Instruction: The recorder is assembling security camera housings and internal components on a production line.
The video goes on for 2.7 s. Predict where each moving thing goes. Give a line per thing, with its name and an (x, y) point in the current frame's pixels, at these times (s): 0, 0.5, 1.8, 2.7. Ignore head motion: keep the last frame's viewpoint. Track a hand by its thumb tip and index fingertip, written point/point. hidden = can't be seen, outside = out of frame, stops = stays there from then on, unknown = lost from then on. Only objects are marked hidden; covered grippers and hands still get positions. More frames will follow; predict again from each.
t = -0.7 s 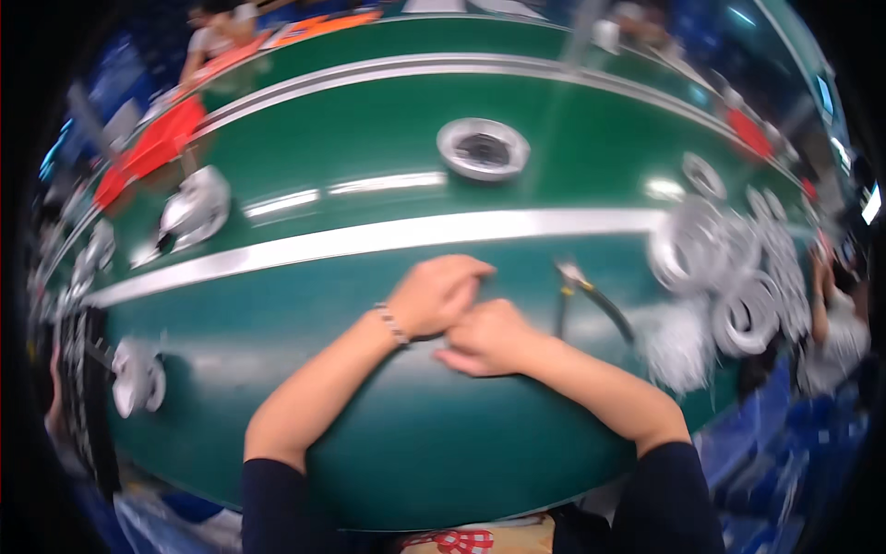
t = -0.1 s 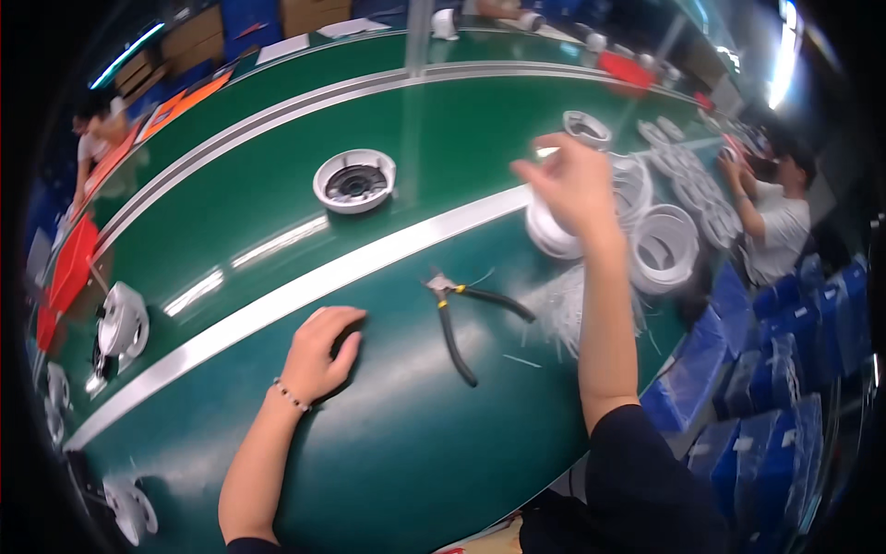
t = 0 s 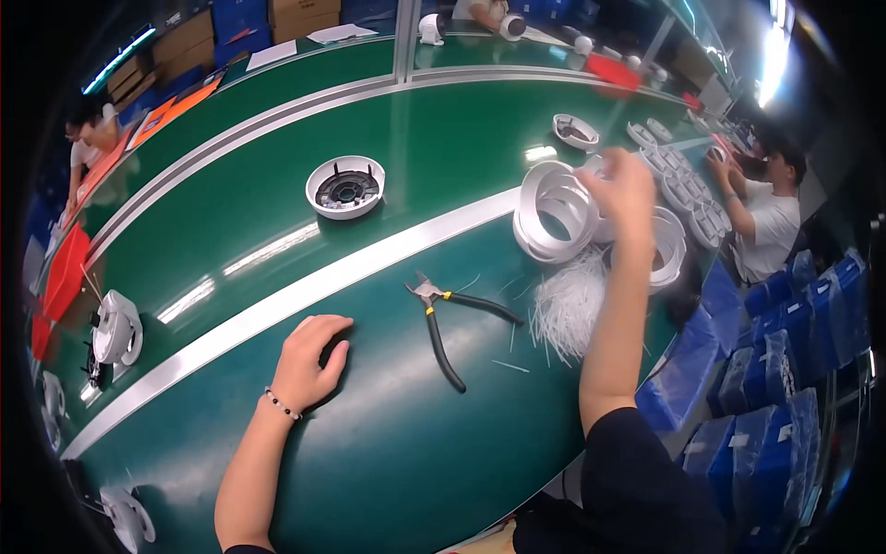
black and yellow cutting pliers: (443, 310) (443, 310) (443, 310) (148, 214)
left hand: (342, 346)/(346, 326) (343, 348)/(345, 329) (363, 339)/(361, 325) (329, 380)/(329, 365)
right hand: (571, 174)/(594, 160) (578, 170)/(589, 164) (490, 340)/(465, 258) (159, 254)/(159, 184)

